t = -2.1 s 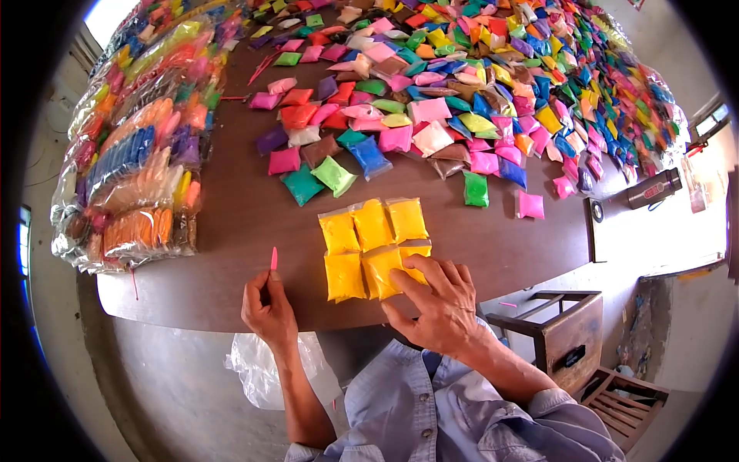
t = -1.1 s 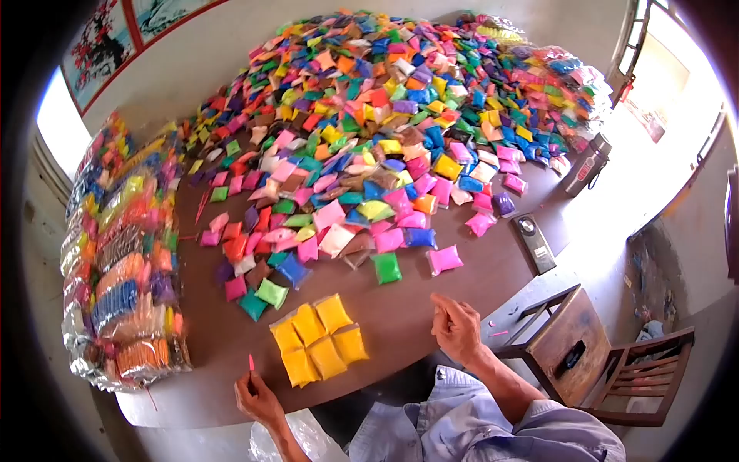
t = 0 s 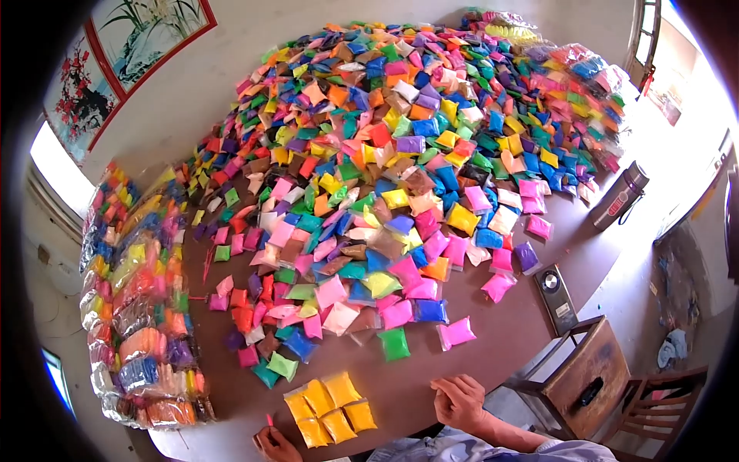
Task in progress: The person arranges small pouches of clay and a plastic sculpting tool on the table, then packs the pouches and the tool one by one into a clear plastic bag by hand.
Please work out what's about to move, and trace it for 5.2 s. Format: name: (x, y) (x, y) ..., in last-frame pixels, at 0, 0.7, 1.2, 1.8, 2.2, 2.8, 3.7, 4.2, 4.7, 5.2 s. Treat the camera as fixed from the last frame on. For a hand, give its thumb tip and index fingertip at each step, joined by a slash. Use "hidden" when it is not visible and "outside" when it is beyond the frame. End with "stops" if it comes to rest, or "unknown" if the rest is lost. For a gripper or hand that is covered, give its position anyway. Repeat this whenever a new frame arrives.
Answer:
yellow clay pouch: hidden hidden hidden hidden hidden hidden (222, 188) (247, 171) (266, 158) (371, 333)
right hand: (443, 390)/(435, 381) (444, 390)/(435, 384) (443, 389)/(435, 386) (442, 389)/(434, 386) (441, 388)/(434, 385) (442, 388)/(434, 385) (298, 278)/(290, 262) unknown

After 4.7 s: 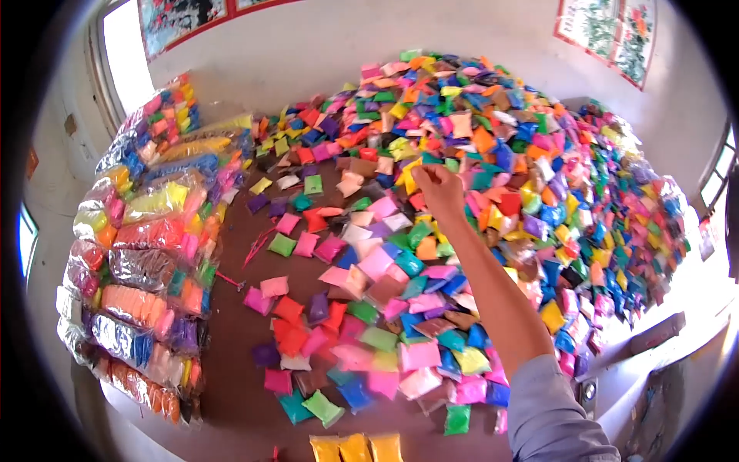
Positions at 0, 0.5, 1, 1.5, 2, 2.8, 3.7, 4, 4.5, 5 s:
pink plastic sculpting tool: (275, 454) (277, 457) (274, 455) outside outside (492, 459) (495, 455) (493, 457) (494, 449) (516, 449)
yellow clay pouch: (410, 176) (511, 429) outside outside outside outside outside outside outside outside
left hand: (277, 459)/(274, 460) (274, 461)/(272, 461) (273, 461)/(270, 458) outside outside outside (487, 460)/outside outside (485, 455)/(480, 460) (508, 450)/(501, 451)
right hand: (415, 169)/(417, 172) (509, 402)/(506, 385) outside/(461, 456) outside/(482, 461) outside/(502, 461) outside outside outside stops

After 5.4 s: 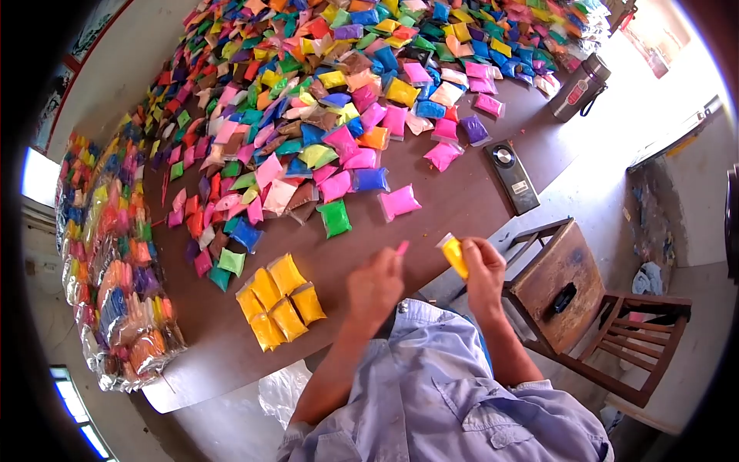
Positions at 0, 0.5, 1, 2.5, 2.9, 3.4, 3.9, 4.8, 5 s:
pink plastic sculpting tool: (402, 249) (403, 243) (408, 246) (405, 278) (395, 262) (398, 267) (402, 284) (390, 276) (388, 275)
yellow clay pouch: (454, 255) (490, 243) (473, 247) (429, 279) (429, 282) (429, 283) (425, 280) (416, 285) (416, 290)
left hand: (399, 257)/(391, 261) (398, 249)/(392, 252) (403, 257)/(399, 258) (399, 280)/(395, 277) (389, 271)/(387, 268) (393, 276)/(388, 275) (398, 290)/(394, 288) (409, 301)/(403, 301) (382, 283)/(378, 284)
right hand: (468, 241)/(458, 243) (502, 233)/(480, 234) (492, 238)/(462, 240) (433, 270)/(416, 278) (427, 281)/(416, 283) (426, 286)/(416, 283) (423, 280)/(412, 282) (426, 268)/(405, 289) (423, 274)/(406, 295)

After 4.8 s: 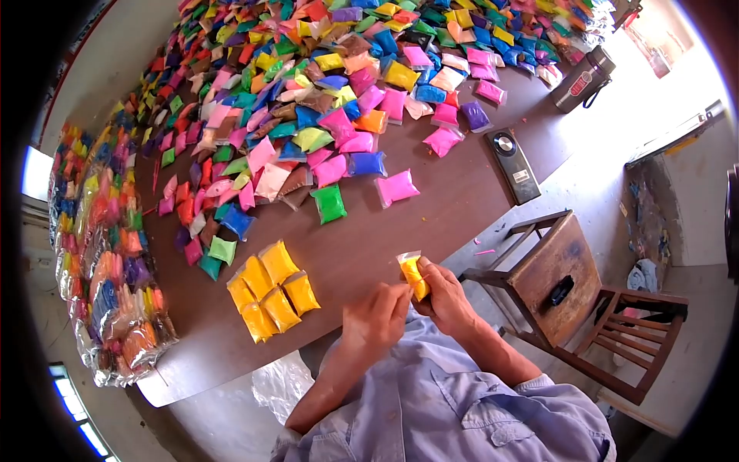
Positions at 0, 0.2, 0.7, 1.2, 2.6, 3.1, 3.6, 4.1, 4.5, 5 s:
pink plastic sculpting tool: (387, 265) (384, 263) (396, 268) hidden hidden (361, 234) (352, 245) stops
yellow clay pouch: (413, 275) (414, 279) (412, 279) (417, 277) (418, 275) (427, 258) (373, 256) (376, 263) (379, 272) (374, 265)
left hand: (407, 291)/(401, 291) (379, 273)/(374, 273) (390, 277)/(385, 275) (405, 286)/(402, 284) (409, 279)/(404, 280) (358, 249)/(353, 245) (386, 271)/(378, 271) (377, 274)/(372, 272) (361, 266)/(362, 268) (374, 271)/(370, 272)
right hand: (424, 257)/(402, 278) (421, 264)/(403, 285) (410, 290)/(411, 293) (413, 284)/(411, 292) (412, 283)/(407, 289) (425, 272)/(425, 251) (389, 285)/(389, 247) (384, 265)/(377, 262) (381, 266)/(379, 263) (386, 255)/(395, 268)

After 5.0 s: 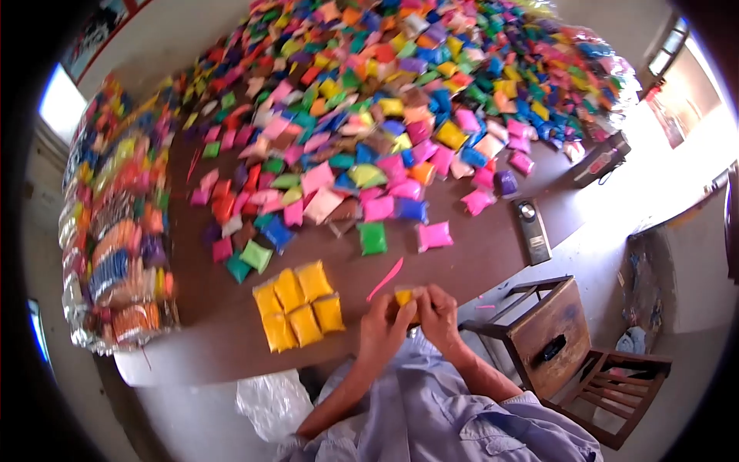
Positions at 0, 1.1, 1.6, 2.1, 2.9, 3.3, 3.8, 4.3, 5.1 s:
yellow clay pouch: (405, 299) (407, 296) (402, 307) (406, 308) (373, 321) (369, 314) (371, 321) (379, 334) (387, 318)
left hand: (406, 304)/(399, 305) (406, 308)/(397, 307) (398, 303)/(394, 302) (394, 300)/(391, 296) (372, 336)/(364, 328) (370, 327)/(361, 326) (371, 327)/(366, 326) (371, 326)/(369, 322) (384, 322)/(381, 322)
right hand: (417, 291)/(422, 304) (414, 289)/(413, 299) (410, 296)/(417, 302) (411, 297)/(415, 310) (383, 307)/(380, 314) (378, 303)/(369, 305) (376, 314)/(371, 313) (380, 322)/(378, 322) (391, 319)/(395, 322)

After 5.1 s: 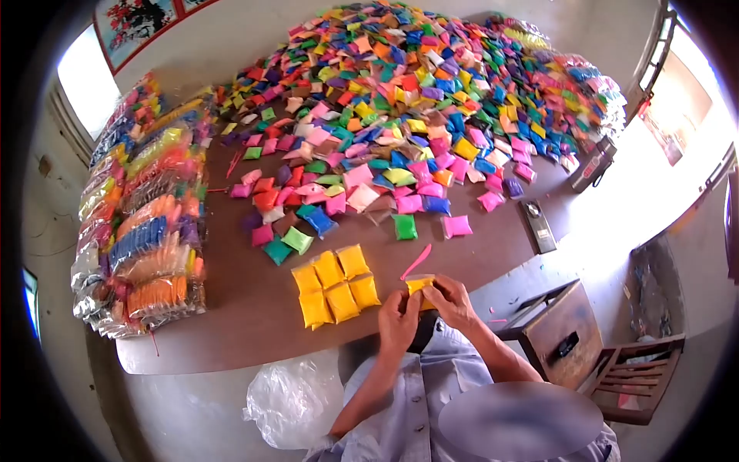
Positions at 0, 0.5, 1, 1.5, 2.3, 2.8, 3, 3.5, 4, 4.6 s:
yellow clay pouch: (420, 290) (420, 289) (423, 291) (502, 286) (486, 292) (476, 291) (475, 290) (475, 291) (473, 289) (473, 295)
left hand: (417, 295)/(414, 298) (419, 296)/(413, 295) (424, 292)/(416, 291) (466, 269)/(465, 280) (480, 291)/(475, 281) (473, 292)/(470, 285) stops
right hand: (426, 288)/(428, 293) (427, 289)/(422, 290) (436, 294)/(435, 298) (511, 285)/(498, 283) (496, 286)/(491, 282) (487, 285)/(482, 284) (486, 283)/(483, 282) (488, 278)/(480, 283) (509, 268)/(495, 273) (481, 285)/(478, 286)

